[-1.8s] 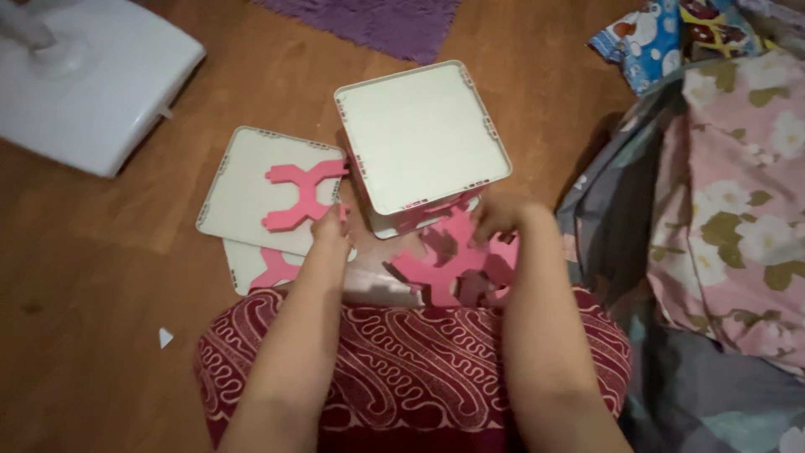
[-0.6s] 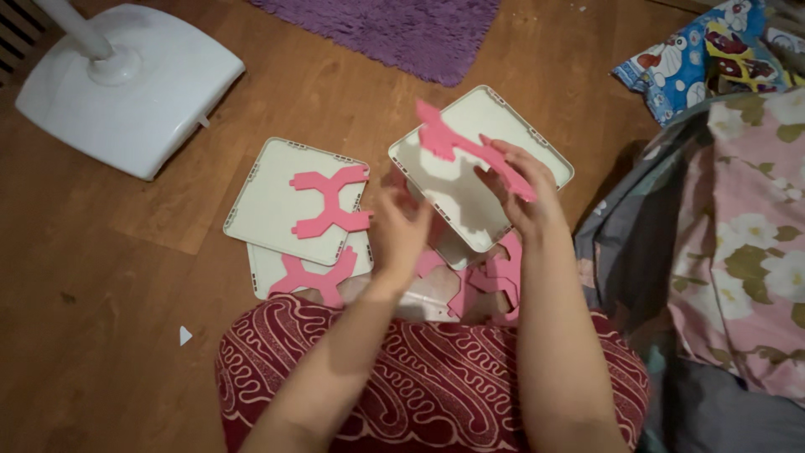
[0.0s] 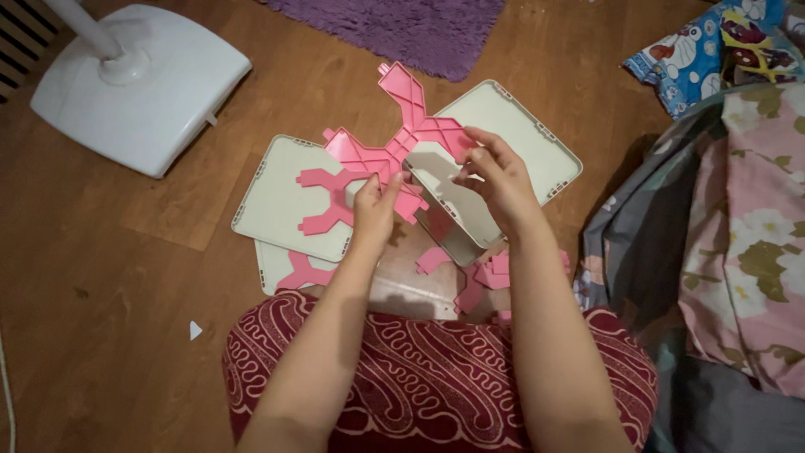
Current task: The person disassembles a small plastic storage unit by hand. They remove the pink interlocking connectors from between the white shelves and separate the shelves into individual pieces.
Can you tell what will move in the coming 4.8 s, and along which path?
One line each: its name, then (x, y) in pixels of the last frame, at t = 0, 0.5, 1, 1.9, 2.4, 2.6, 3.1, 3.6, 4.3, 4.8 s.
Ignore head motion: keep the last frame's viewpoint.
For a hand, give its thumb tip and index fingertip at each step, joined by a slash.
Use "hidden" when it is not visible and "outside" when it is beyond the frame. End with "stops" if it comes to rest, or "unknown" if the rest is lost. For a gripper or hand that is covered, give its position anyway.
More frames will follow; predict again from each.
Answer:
white and pink plastic shelf unit: (494, 166) (494, 166) (485, 166) (452, 148) stops
pink X-shaped connector: (402, 142) (375, 140) (474, 113) (467, 126) (459, 142) (453, 148) (447, 155) (446, 160) (442, 165) (439, 169)
left hand: (398, 172)/(407, 175) (394, 179)/(395, 171) (428, 201)/(410, 193) (451, 201)/(454, 190) (388, 174)/(379, 162) (400, 180)/(396, 165) (398, 183)/(395, 172) (397, 185)/(395, 175) stops
right hand: (474, 153)/(467, 134) (397, 204)/(396, 185) (480, 169)/(480, 160) (481, 177)/(481, 168) (483, 182)/(481, 170) (481, 183)/(478, 173) (479, 187)/(476, 178) (478, 191)/(475, 182) (474, 190)/(477, 181) (498, 104)/(453, 76)

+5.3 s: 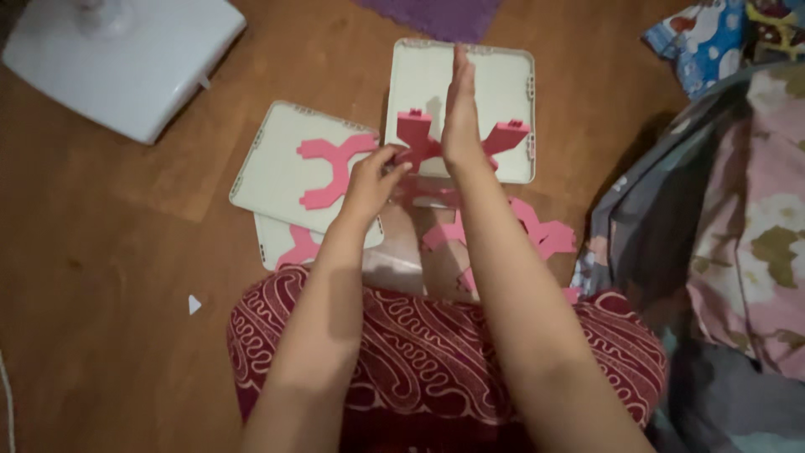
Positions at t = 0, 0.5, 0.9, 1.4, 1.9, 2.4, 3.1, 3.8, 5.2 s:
white and pink plastic shelf unit: (460, 118) (460, 118) (460, 118) (460, 118) (460, 118) (460, 102) (458, 98) (434, 105) (450, 126)
pink X-shaped connector: (450, 148) (447, 157) (447, 150) (463, 154) (465, 156) (445, 128) (430, 121) (367, 107) (374, 72)
pink X-shaped connector: (458, 232) (458, 232) (458, 232) (458, 232) (458, 232) (458, 232) (483, 228) (551, 179) (646, 148)
left hand: (409, 165)/(405, 149) (408, 167)/(404, 151) (409, 167)/(404, 153) (413, 175)/(410, 155) (418, 174)/(398, 134) (380, 151)/(360, 143) (416, 152)/(415, 149) (376, 143)/(360, 135) (373, 157)/(363, 132)
right hand: (473, 69)/(461, 44) (464, 62)/(457, 33) (460, 73)/(446, 36) (574, 116)/(566, 121) (512, 229)/(514, 224) (478, 236)/(488, 237) (484, 241)/(495, 233) (518, 195)/(543, 190) (623, 155)/(597, 148)

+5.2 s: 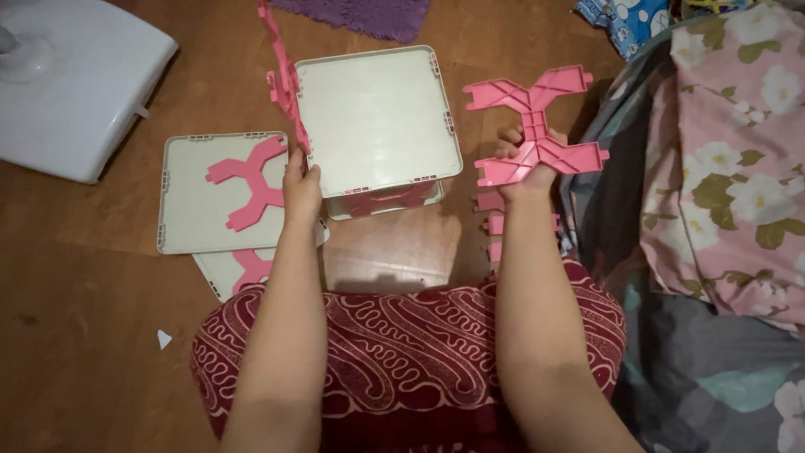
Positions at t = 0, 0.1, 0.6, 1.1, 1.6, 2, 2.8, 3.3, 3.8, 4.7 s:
pink X-shaped connector: (533, 123) (529, 121) (492, 203) (474, 214) (466, 221) stops
pink X-shaped connector: (255, 182) (255, 182) (255, 182) (255, 182) (212, 215) (69, 188) (340, 93) (371, 135) (351, 156) (346, 165)
left hand: (317, 166)/(303, 143) (316, 168)/(301, 145) (319, 220)/(303, 215) (310, 209)/(300, 186) (306, 203)/(301, 199) (252, 157)/(212, 149) (409, 194)/(373, 165) (344, 160)/(334, 141) (341, 172)/(339, 163) (338, 175)/(337, 169)
right hand: (554, 130)/(530, 127) (552, 131)/(526, 128) (511, 182)/(528, 163) (484, 188)/(489, 191) (497, 164)/(505, 167) (486, 130)/(489, 125) (415, 134)/(417, 108) (434, 140)/(435, 130) (423, 153)/(426, 144) (423, 160)/(419, 150)

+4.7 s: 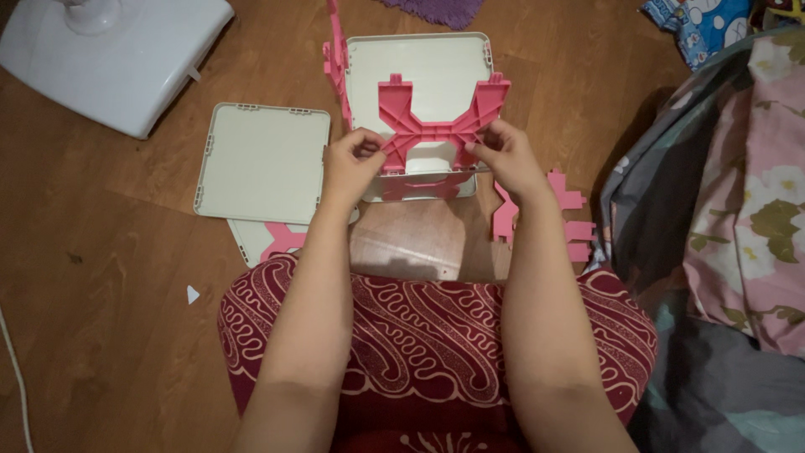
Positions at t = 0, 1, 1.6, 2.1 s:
pink X-shaped connector: (435, 130) (432, 116) (446, 108) (421, 76)
left hand: (382, 152)/(381, 146) (381, 142)/(381, 138) (399, 136)/(397, 135) (395, 133)/(385, 127)
right hand: (470, 147)/(467, 135) (465, 136)/(467, 122) (482, 122)/(479, 111) (536, 112)/(534, 103)

